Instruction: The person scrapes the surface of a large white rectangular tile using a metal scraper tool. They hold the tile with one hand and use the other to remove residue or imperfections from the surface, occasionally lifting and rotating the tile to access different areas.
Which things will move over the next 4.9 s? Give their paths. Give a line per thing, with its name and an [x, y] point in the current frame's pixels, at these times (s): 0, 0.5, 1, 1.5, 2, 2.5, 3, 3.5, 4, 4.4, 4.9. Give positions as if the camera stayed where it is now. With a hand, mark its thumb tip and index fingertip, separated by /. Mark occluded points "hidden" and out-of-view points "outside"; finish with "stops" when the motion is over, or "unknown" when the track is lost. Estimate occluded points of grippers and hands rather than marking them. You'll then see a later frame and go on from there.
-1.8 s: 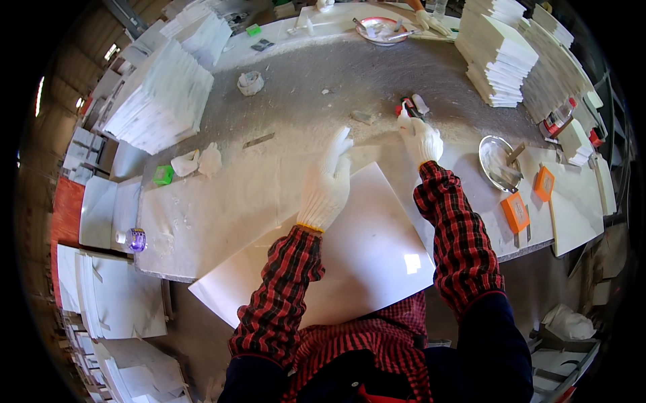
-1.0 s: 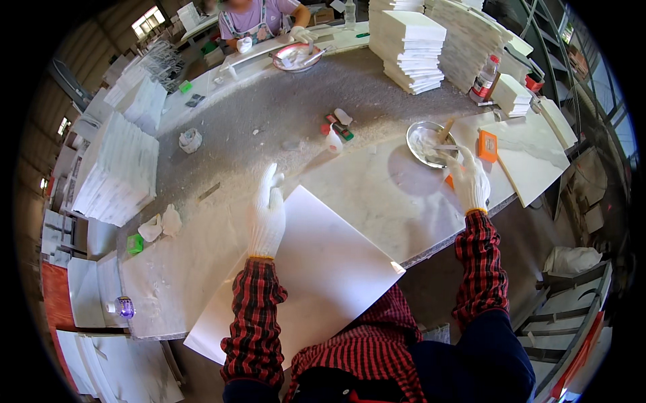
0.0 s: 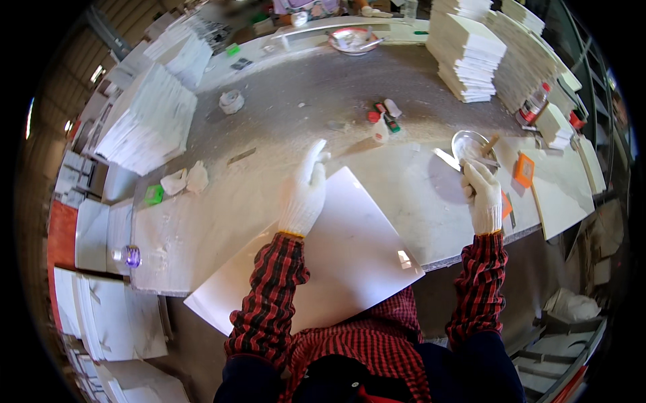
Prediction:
metal scraper blade: [449, 160] [372, 161] [370, 159] [365, 159] [392, 188] [389, 196] [391, 191] [352, 182] [369, 185] [366, 190] [353, 184]
large white rectangular tile: [315, 260] [311, 262] [310, 262] [309, 261] [301, 266] [295, 273] [302, 271] [301, 269] [304, 266] [308, 264] [309, 264]
left hand: [316, 165]/[318, 145] [323, 165]/[324, 144] [324, 166]/[325, 143] [324, 165]/[325, 143] [324, 167]/[323, 142] [347, 179]/[329, 146] [325, 144]/[307, 126] [338, 155]/[338, 150] [316, 152]/[323, 148] [317, 143]/[319, 136] [319, 146]/[322, 137]
right hand: [470, 163]/[461, 162] [399, 153]/[392, 153] [398, 153]/[392, 150] [398, 149]/[392, 144] [416, 197]/[412, 188] [405, 202]/[406, 192] [411, 201]/[410, 192] [374, 191]/[374, 178] [375, 207]/[376, 201] [365, 209]/[376, 188] [359, 202]/[367, 177]

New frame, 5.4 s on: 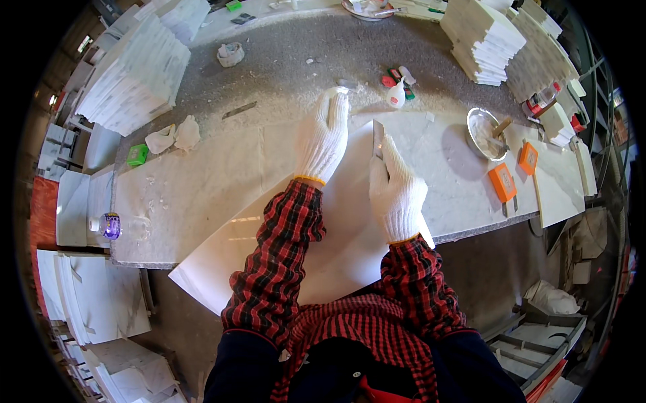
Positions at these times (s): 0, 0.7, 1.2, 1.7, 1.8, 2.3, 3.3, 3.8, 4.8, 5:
metal scraper blade: [378, 142] [374, 144] [396, 148] [392, 150] [390, 149] [378, 133] [370, 129] [369, 132] stops
large white rectangular tile: [316, 231] [316, 231] [318, 231] [326, 224] [328, 223] [335, 216] [342, 215] stops
right hand: [379, 160]/[382, 135] [382, 168]/[385, 140] [399, 165]/[394, 146] [405, 153]/[390, 157] [402, 149]/[390, 157] [389, 133]/[379, 145] [380, 133]/[367, 132] [382, 139]/[366, 135] stops

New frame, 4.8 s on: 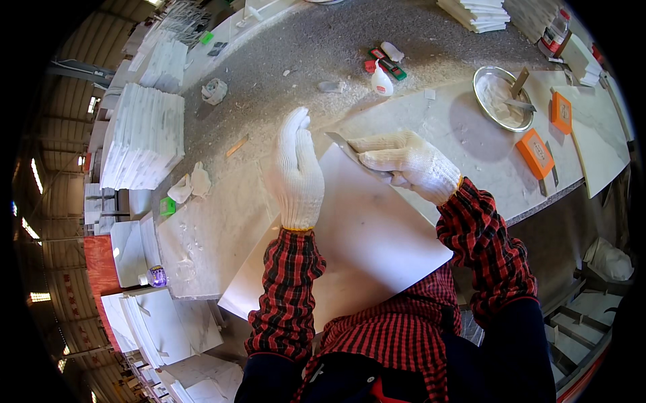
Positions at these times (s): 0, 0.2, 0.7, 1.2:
metal scraper blade: [347, 149] [347, 151] [353, 151] [407, 138]
large white rectangular tile: [334, 246] [334, 247] [330, 250] [326, 257]
left hand: [302, 133]/[302, 116] [301, 133]/[302, 116] [303, 132]/[302, 115] [345, 135]/[313, 104]
right hand: [363, 156]/[352, 149] [363, 156]/[352, 149] [369, 155]/[356, 146] [399, 163]/[407, 135]

